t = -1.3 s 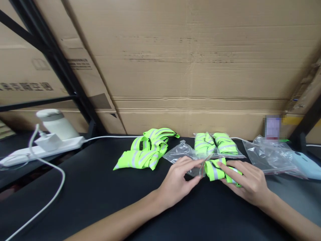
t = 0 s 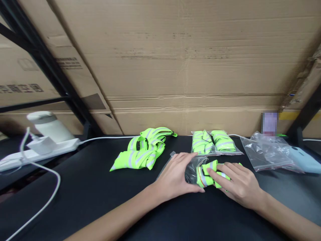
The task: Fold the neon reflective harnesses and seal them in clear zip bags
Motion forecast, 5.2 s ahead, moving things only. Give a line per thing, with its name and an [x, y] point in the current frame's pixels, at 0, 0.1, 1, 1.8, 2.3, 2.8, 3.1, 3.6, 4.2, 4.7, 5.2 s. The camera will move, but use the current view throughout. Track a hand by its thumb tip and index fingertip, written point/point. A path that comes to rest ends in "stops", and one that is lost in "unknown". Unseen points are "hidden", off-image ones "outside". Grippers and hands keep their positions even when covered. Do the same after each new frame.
folded neon reflective harness: [213, 175] [212, 176] [208, 177] [207, 179] [205, 182] [203, 179] [201, 179] [204, 177] [202, 176] [205, 186] [205, 187]
clear zip bag: [187, 168] [184, 170] [182, 175] [178, 175] [175, 173] [181, 170] [182, 169] [182, 167] [182, 168] [188, 177] [184, 181]
left hand: [204, 194]/[201, 157] [205, 199]/[203, 161] [212, 205]/[204, 167] [208, 202]/[203, 170] [205, 203]/[201, 164] [199, 197]/[202, 166] [196, 201]/[203, 168] [204, 202]/[210, 164] [200, 208]/[209, 164] [201, 206]/[197, 175] [210, 217]/[209, 168]
right hand: [219, 176]/[210, 171] [218, 177]/[208, 173] [215, 182]/[204, 176] [214, 189]/[210, 175] [217, 194]/[207, 191] [216, 189]/[203, 189] [214, 189]/[203, 186] [213, 188]/[205, 177] [213, 187]/[203, 180] [207, 177]/[202, 168] [207, 174]/[206, 172]

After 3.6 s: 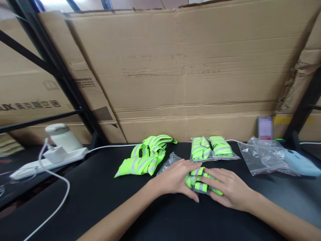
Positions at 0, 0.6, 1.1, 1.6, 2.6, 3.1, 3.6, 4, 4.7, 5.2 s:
folded neon reflective harness: [201, 181] [199, 180] [200, 188] [202, 190] [191, 180] [188, 179] [187, 175] [187, 171] [187, 161] [183, 153]
clear zip bag: [181, 171] [181, 172] [185, 180] [182, 184] [180, 179] [185, 180] [186, 177] [186, 174] [187, 163] [183, 155]
left hand: [200, 205]/[207, 168] [197, 210]/[206, 168] [197, 207]/[194, 178] [205, 218]/[206, 172] [210, 198]/[208, 174] [218, 208]/[213, 174] [211, 198]/[213, 178] [206, 203]/[214, 189] [188, 178]/[184, 181] [181, 164]/[180, 168]
right hand: [209, 192]/[201, 181] [208, 189]/[199, 183] [203, 180]/[199, 172] [203, 178]/[202, 176] [199, 192]/[195, 181] [202, 191]/[210, 194] [206, 184]/[208, 193] [210, 186]/[211, 170] [196, 173]/[198, 169] [193, 164]/[193, 163]

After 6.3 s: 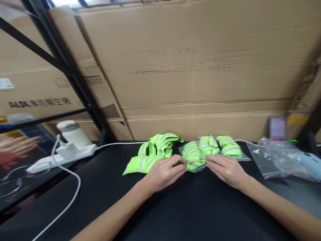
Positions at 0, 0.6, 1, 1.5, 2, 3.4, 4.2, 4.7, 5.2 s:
left hand: [185, 167]/[185, 168] [191, 175]/[195, 172] [192, 176]/[196, 174] [196, 177]/[198, 174] [197, 179]/[202, 177] [196, 176]/[200, 176] [197, 176]/[199, 176] [197, 173]/[198, 172] [194, 173]/[198, 172]
right hand: [211, 165]/[205, 163] [218, 164]/[212, 161] [219, 164]/[214, 164] [217, 163]/[212, 162] [210, 173]/[207, 173] [209, 173]/[206, 174] [213, 170]/[208, 171] stops

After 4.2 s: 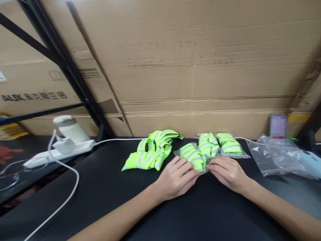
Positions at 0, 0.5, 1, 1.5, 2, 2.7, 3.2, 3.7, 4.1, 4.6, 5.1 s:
right hand: [212, 167]/[208, 168] [211, 167]/[207, 168] [210, 167]/[206, 167] [209, 169]/[205, 170] [208, 171]/[204, 173] [207, 172]/[202, 171] [209, 168]/[205, 169] [206, 170]/[202, 171] [207, 169]/[204, 171] [205, 173]/[203, 174] [207, 170]/[204, 172]

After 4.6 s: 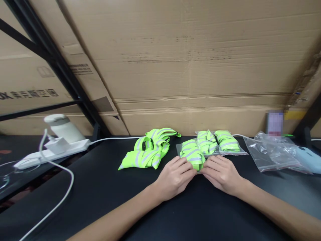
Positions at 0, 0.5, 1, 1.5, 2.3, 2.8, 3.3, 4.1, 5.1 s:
left hand: [195, 171]/[196, 174] [198, 171]/[198, 170] [197, 170]/[195, 171] [196, 170]/[197, 173] [197, 170]/[192, 170] [196, 173]/[193, 175] [193, 173]/[190, 180] [188, 166]/[191, 167] [178, 150]/[182, 143]
right hand: [203, 171]/[201, 172] [204, 168]/[201, 169] [203, 168]/[200, 169] [203, 169]/[200, 172] [205, 165]/[202, 168] [204, 168]/[201, 171] [206, 166]/[205, 166] [206, 167]/[200, 158] [204, 169]/[200, 162]

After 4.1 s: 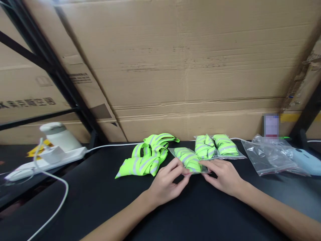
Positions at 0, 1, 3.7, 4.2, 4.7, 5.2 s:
folded neon reflective harness: [189, 159] [186, 158] [187, 150] stops
clear zip bag: [189, 161] [186, 161] [186, 154] stops
loose neon harness with black buckle: [140, 163] [140, 163] [164, 81] [209, 136] [199, 143] [205, 131]
left hand: [187, 173]/[189, 174] [177, 156]/[181, 149] outside [181, 109]/[183, 104] [191, 175]/[188, 169] [212, 95]/[198, 101]
right hand: [206, 172]/[199, 164] [203, 175]/[199, 168] [199, 185]/[196, 176] [201, 182]/[197, 170] [204, 177]/[196, 171] [212, 100]/[211, 109]

